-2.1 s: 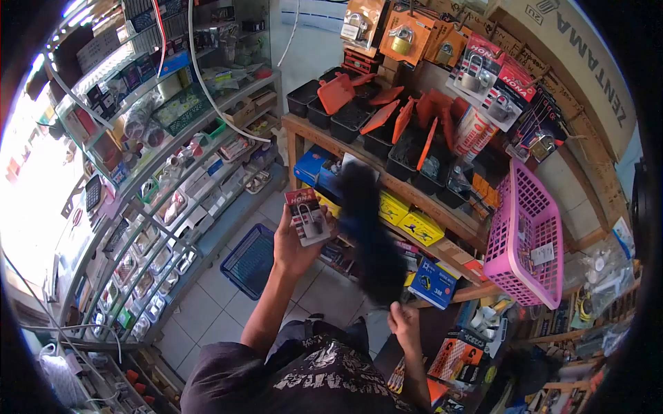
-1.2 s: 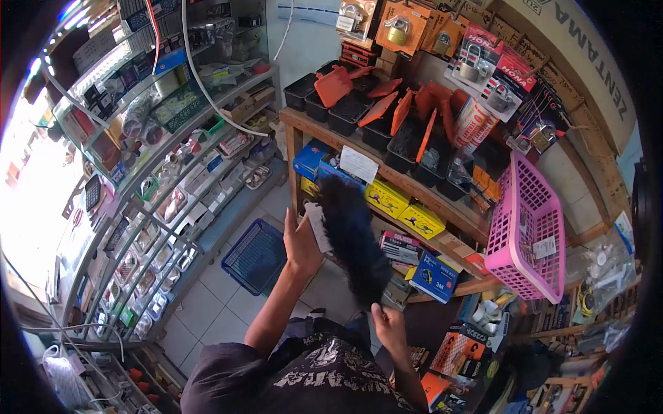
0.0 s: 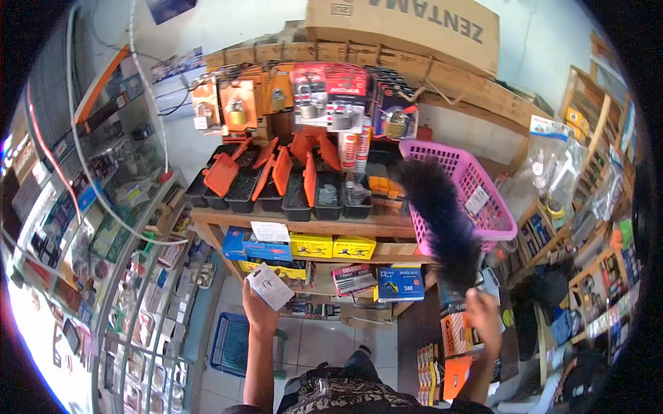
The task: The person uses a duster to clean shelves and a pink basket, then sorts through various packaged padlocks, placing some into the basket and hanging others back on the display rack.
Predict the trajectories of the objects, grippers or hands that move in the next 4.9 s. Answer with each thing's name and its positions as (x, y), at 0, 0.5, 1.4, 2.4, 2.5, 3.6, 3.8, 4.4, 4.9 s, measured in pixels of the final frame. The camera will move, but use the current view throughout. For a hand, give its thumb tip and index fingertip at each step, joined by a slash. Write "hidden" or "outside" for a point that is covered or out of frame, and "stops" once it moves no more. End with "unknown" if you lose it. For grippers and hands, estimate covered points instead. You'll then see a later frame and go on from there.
dark blue-black feather duster: (443, 226) (457, 194) (461, 206) (461, 206) (461, 206) (518, 212) (527, 234) (523, 251) (532, 252)
small red HONA padlock pack: (269, 287) (279, 287) (307, 100) (306, 97) (308, 98) hidden hidden hidden hidden
left hand: (244, 280)/(262, 266) (256, 274)/(278, 266) (316, 92)/(291, 83) (317, 91)/(291, 70) (315, 89)/(290, 69) (438, 197)/(433, 190) (434, 199)/(432, 183) (435, 199)/(439, 180) (435, 190)/(451, 174)
right hand: (469, 292)/(465, 307) (485, 220)/(495, 214) (318, 129)/(320, 122) (345, 178)/(339, 166) (369, 205)/(364, 189) (551, 255)/(554, 244) (554, 283)/(558, 274) (542, 302)/(545, 295) (543, 307)/(544, 304)

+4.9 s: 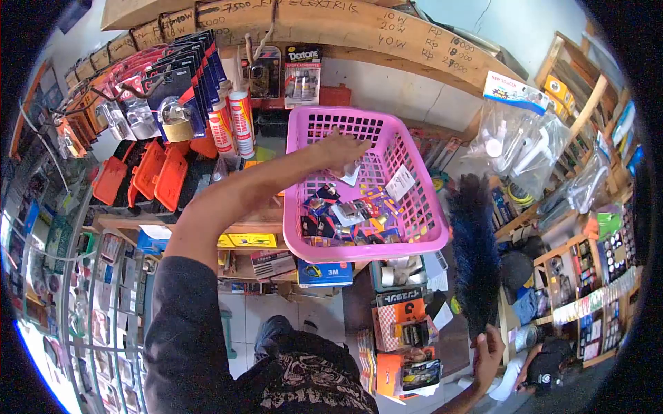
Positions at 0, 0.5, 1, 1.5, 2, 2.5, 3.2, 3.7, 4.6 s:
dark blue-black feather duster: (477, 259) (492, 222) (423, 198) (268, 239) (205, 268) (167, 312) (170, 291) (172, 292) (189, 290)
large red HONA padlock pack: (347, 169) (375, 155) (303, 298) (208, 308) (176, 326) (132, 294) (111, 295) (111, 293) (166, 288)
left hand: (338, 172)/(361, 149) (346, 187)/(360, 146) (270, 334)/(272, 319) (194, 337)/(189, 299) (163, 323)/(190, 311) (123, 301)/(142, 283) (99, 289)/(113, 266) (99, 286)/(115, 259) (148, 272)/(168, 265)
right hand: (480, 336)/(484, 328) (456, 328)/(458, 310) (313, 325)/(342, 305) (221, 331)/(235, 325) (216, 360)/(221, 368) (208, 371)/(218, 378) (202, 360)/(215, 369) (207, 361)/(215, 370) (219, 355)/(226, 367)

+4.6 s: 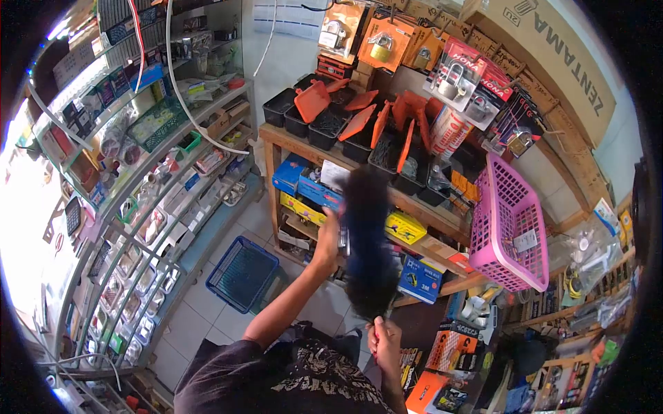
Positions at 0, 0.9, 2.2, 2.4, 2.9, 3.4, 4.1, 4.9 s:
dark blue-black feather duster: (369, 246) (354, 248) (387, 233) (384, 245) (418, 254) (540, 279) (548, 278) (545, 276)
large red HONA padlock pack: (343, 233) hidden (348, 221) (343, 217) (373, 209) (423, 186) (479, 109) (468, 105)
left hand: (333, 209)/(349, 213) (328, 199)/(363, 194) (343, 192)/(372, 199) (338, 184)/(369, 188) (360, 181)/(394, 189) (444, 198)/(446, 173) (512, 117)/(507, 107) (491, 116)/(470, 114)
right hand: (380, 318)/(373, 331) (382, 319)/(382, 335) (410, 303)/(412, 316) (411, 310)/(414, 323) (417, 322)/(418, 336) (498, 333)/(481, 340) (510, 328)/(496, 334) (511, 325)/(498, 330)

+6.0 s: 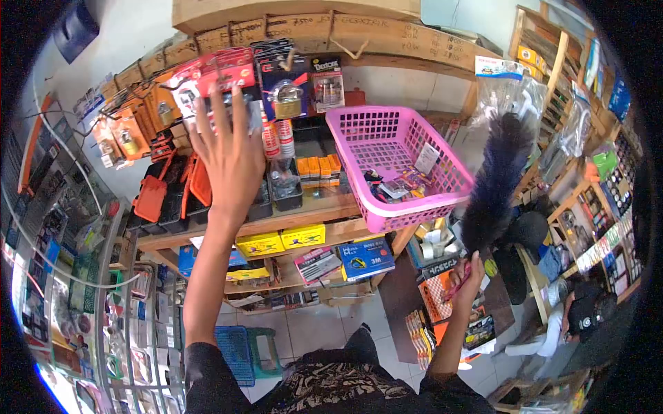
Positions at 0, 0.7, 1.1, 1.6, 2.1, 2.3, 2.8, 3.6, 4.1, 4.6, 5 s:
dark blue-black feather duster: (495, 186) (528, 195) (529, 191) (533, 194) (534, 201) (530, 209) (286, 306) (239, 320) (247, 323) (229, 339) (218, 329)
small red HONA padlock pack: (394, 189) (394, 189) (398, 189) (407, 177) (391, 153) (306, 212) (264, 274) (224, 335) (207, 329) (199, 315) (196, 321)
left hand: (251, 130)/(238, 90) (419, 142)/(418, 119) (407, 190)/(403, 164) (408, 189)/(404, 164) (390, 121)/(386, 118) (293, 186)/(305, 177) (248, 305)/(269, 298) (183, 330)/(208, 312) (174, 323)/(193, 299) (174, 330)/(172, 316) (173, 333)/(178, 310)
right hand: (480, 253)/(467, 265) (503, 232)/(491, 234) (508, 230)/(496, 232) (510, 234)/(500, 235) (509, 244)/(496, 247) (499, 254)/(484, 260) (359, 328)/(366, 328) (298, 340)/(321, 345) (303, 351)/(321, 357) (287, 359)/(308, 362) (277, 354)/(298, 358)

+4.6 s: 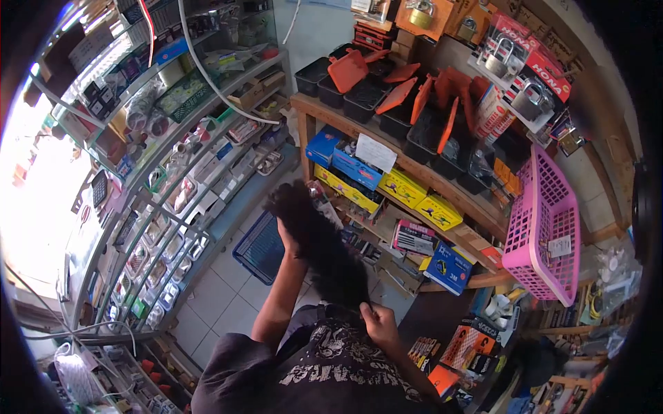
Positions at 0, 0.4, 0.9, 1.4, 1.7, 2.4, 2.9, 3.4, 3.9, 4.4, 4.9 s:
dark blue-black feather duster: (321, 246) (324, 231) (336, 224) (326, 237) (323, 244) (346, 237) (350, 235) (358, 235) (412, 221) (344, 247) (302, 243)
small red HONA padlock pack: (323, 207) (313, 209) (301, 211) hidden hidden hidden (316, 229) (327, 227) (325, 219) (291, 244) (249, 197)
left hand: (286, 202)/(298, 188) (285, 205)/(307, 186) (278, 200)/(310, 189) (267, 193)/(299, 177) (265, 191)/(301, 177) (298, 194)/(330, 182) (300, 203)/(334, 194) (304, 205)/(338, 200) (299, 202)/(326, 199) (279, 240)/(289, 234) (230, 205)/(257, 187)
right hand: (361, 305)/(370, 319) (361, 295)/(370, 312) (369, 291)/(374, 304) (367, 297)/(376, 309) (378, 294)/(387, 311) (383, 298)/(389, 314) (383, 295)/(390, 314) (385, 296)/(389, 314) (411, 289)/(406, 308) (373, 293)/(375, 309) (352, 293)/(358, 303)

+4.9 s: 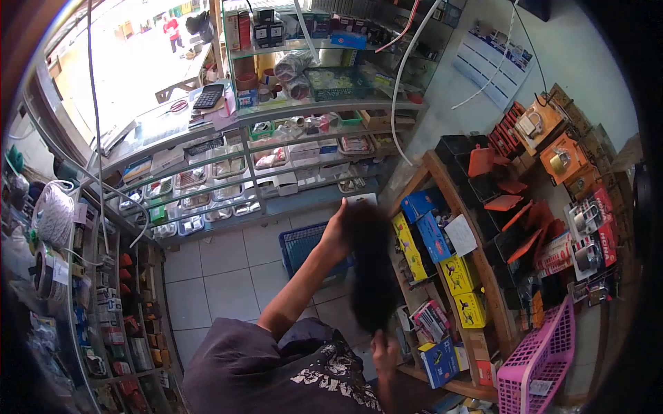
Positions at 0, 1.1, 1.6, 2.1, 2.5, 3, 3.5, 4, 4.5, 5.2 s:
dark blue-black feather duster: (371, 267) (392, 262) (390, 259) (382, 266) (391, 247) (389, 241) (398, 251) (411, 320) (561, 390) (557, 367)
small red HONA padlock pack: (360, 205) (363, 221) (361, 225) (364, 233) hidden hidden hidden (378, 215) (404, 263) (503, 276)
left hand: (343, 200)/(371, 202) (347, 198)/(377, 198) (351, 202)/(377, 200) (359, 205)/(386, 206) (374, 220)/(395, 226) (371, 234)/(392, 240) (390, 243)/(406, 249) (360, 198)/(380, 197) (401, 240)/(415, 249) (515, 263)/(512, 252)
right hand: (383, 330)/(379, 341) (391, 329)/(387, 341) (390, 328)/(382, 341) (385, 331)/(379, 342) (393, 317)/(385, 328) (385, 308)/(376, 323) (389, 314)/(377, 327) (395, 369)/(388, 378) outside (523, 332)/(526, 325)

